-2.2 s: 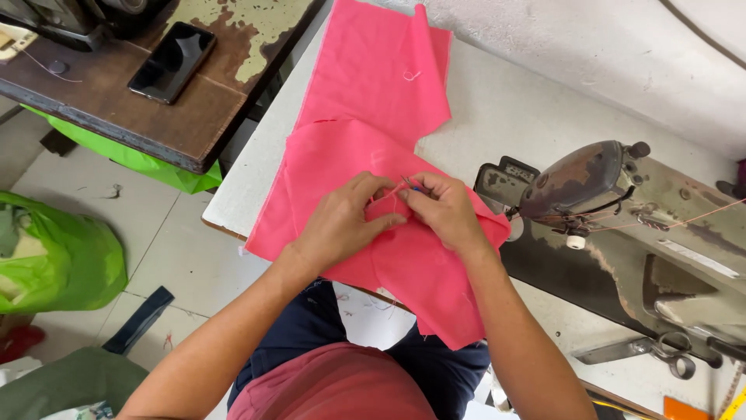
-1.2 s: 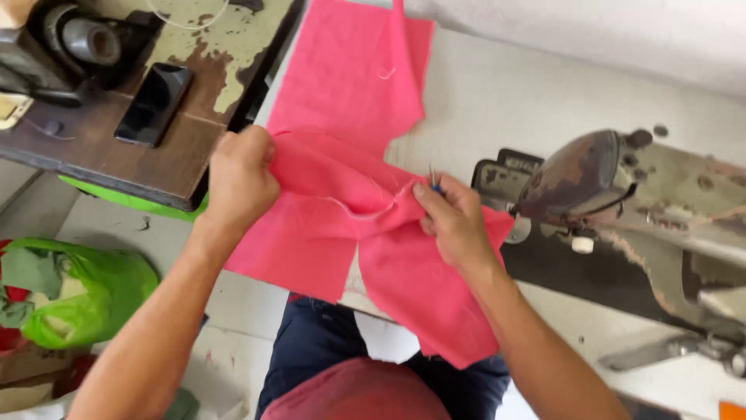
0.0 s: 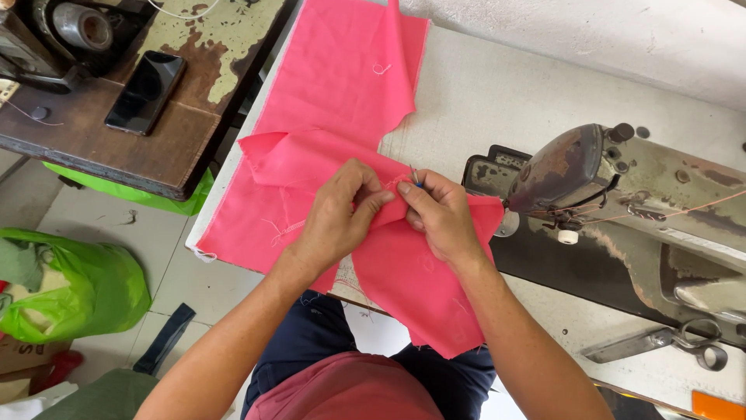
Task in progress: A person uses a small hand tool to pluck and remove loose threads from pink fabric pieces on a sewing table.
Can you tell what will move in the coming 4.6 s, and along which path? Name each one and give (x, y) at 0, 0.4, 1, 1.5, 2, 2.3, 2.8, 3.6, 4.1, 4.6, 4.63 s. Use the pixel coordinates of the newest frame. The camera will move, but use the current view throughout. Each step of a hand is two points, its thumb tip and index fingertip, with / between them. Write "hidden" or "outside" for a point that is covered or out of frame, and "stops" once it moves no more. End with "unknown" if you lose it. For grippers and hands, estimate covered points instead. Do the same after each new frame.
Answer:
blue-handled seam ripper: (418, 183) (416, 184) (411, 186) (427, 180) (418, 186) (416, 192) (418, 185) (424, 184) (426, 187) (431, 190) (438, 182)
left hand: (391, 194)/(378, 191) (384, 179)/(367, 173) (394, 178)/(376, 183) (383, 179)/(386, 165) (395, 182)/(396, 178) (374, 176)/(381, 178) (399, 197)/(388, 174) (363, 134)/(359, 151) (369, 174)/(373, 177) (351, 187)/(349, 180) (331, 165)/(325, 163)

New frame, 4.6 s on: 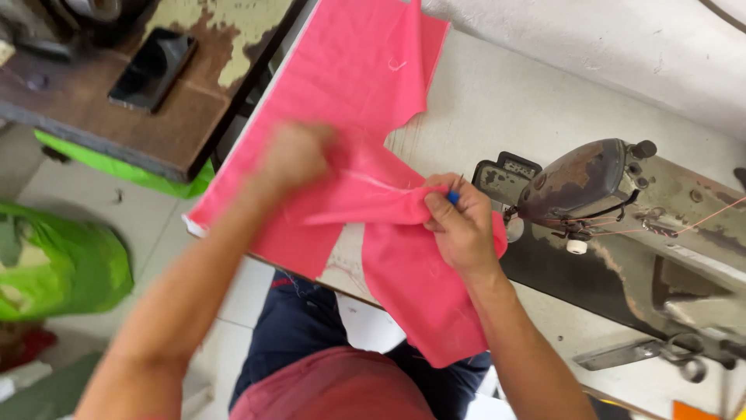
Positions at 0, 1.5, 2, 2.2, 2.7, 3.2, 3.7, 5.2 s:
pink fabric piece with stitched seam: (406, 229) (389, 256) (392, 255) (395, 254) (396, 254) (397, 255) (397, 253) (393, 246)
blue-handled seam ripper: (452, 197) hidden (420, 266) (421, 261) (429, 260) (425, 259) (426, 251) (445, 228)
left hand: (345, 171)/(339, 169) (381, 274)/(387, 266) (383, 264)/(386, 261) (390, 258)/(387, 253) (380, 253)/(385, 250) (392, 259)/(395, 253) (390, 251)/(395, 262) (376, 257)/(377, 254)
right hand: (421, 201)/(421, 201) (403, 267)/(405, 269) (391, 254)/(401, 261) (398, 247)/(405, 254) (401, 246)/(414, 255) (396, 251)/(406, 257) (397, 246)/(407, 254) (411, 226)/(416, 225)

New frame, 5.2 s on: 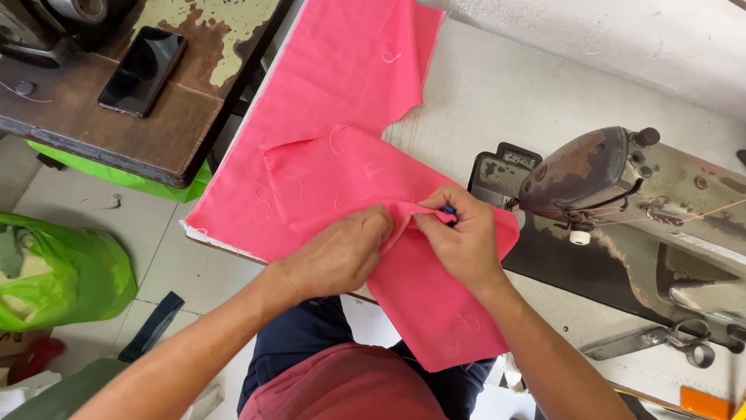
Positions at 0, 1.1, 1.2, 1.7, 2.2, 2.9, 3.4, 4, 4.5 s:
blue-handled seam ripper: (449, 210) (450, 183) (451, 184) (447, 183) (451, 177) (447, 203) (452, 189) (453, 193) (456, 206)
left hand: (379, 243)/(381, 240) (479, 262)/(464, 245) (480, 265)/(466, 245) (416, 221)/(388, 172) (338, 165)/(345, 145) (402, 190)/(397, 193) (403, 177)/(405, 167) (407, 181)/(403, 185) (397, 184)/(404, 215)
right hand: (414, 210)/(418, 208) (419, 182)/(420, 176) (419, 182)/(420, 176) (417, 185)/(415, 185) (419, 183)/(419, 184) (414, 195)/(409, 192) (420, 187)/(414, 188) (415, 190)/(412, 191) (422, 190)/(422, 182)

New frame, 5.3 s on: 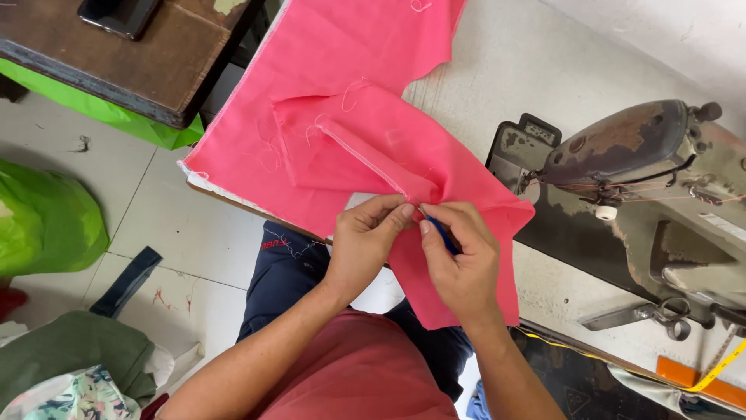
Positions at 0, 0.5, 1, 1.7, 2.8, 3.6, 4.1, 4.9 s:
blue-handled seam ripper: (441, 231) (440, 236) (440, 234) (440, 224) hidden (462, 221) (464, 169) (451, 158)
left hand: (410, 206)/(415, 201) (407, 213)/(415, 205) (405, 212)/(413, 203) (400, 211)/(404, 215) (424, 218)/(426, 206) (437, 241)/(421, 201) (388, 136)/(392, 124) (403, 145)/(412, 146)
right hand: (425, 221)/(421, 207) (422, 222)/(416, 210) (423, 219)/(417, 208) (429, 196)/(419, 198) (430, 215)/(428, 208) (435, 206)/(431, 200) (439, 165)/(433, 167) (425, 158)/(414, 156)

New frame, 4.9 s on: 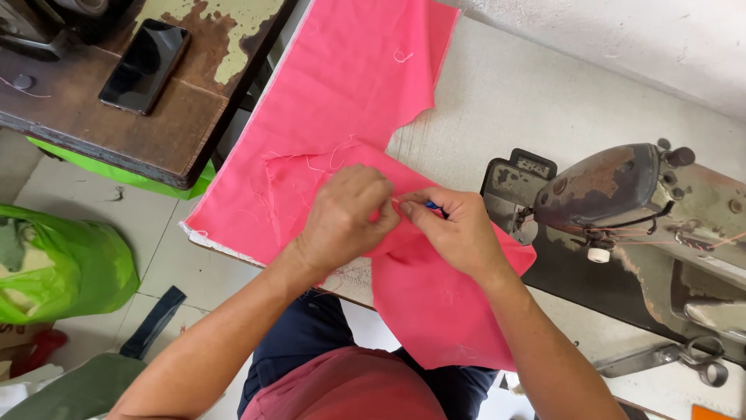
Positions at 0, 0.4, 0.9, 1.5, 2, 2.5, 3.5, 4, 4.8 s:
blue-handled seam ripper: (432, 205) (440, 200) (439, 202) (428, 244) (418, 285) (420, 282) (420, 283) (417, 283) (445, 250)
left hand: (384, 195)/(392, 197) (403, 203)/(406, 195) (388, 186)/(399, 172) (391, 243)/(399, 238) (395, 251)/(401, 237) (393, 254)/(401, 237) (393, 252)/(400, 239) (395, 256)/(404, 244) (391, 229)/(406, 228)
right hand: (406, 207)/(397, 205) (415, 203)/(408, 204) (415, 208)/(408, 210) (411, 257)/(402, 221) (401, 266)/(398, 251) (403, 262)/(398, 251) (407, 260)/(400, 250) (402, 256)/(399, 247) (414, 242)/(408, 224)

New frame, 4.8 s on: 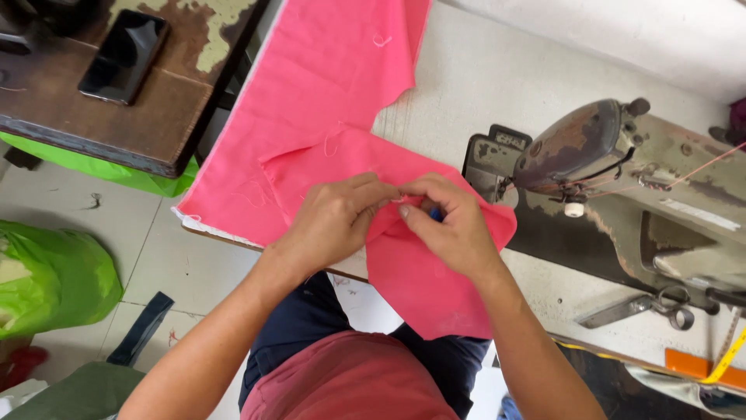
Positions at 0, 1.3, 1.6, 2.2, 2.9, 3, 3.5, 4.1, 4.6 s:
pink fabric piece with stitched seam: (394, 218) (406, 209) (407, 209) (409, 208) (386, 202) (380, 203) stops
blue-handled seam ripper: (435, 213) (436, 182) (444, 179) (469, 162) (350, 185) (345, 188) (330, 222) stops
left hand: (383, 197)/(397, 196) (409, 167)/(400, 176) (374, 152)/(377, 158) (377, 158)/(377, 147) (328, 209)/(322, 184) (334, 210)/(324, 179) (307, 199)/(315, 188) (305, 200)/(315, 189) (308, 205)/(316, 195)
right hand: (405, 209)/(399, 192) (409, 176)/(417, 171) (415, 175)/(415, 164) (436, 156)/(432, 149) (349, 192)/(339, 175) (347, 194)/(337, 178) (309, 211)/(300, 200) stops

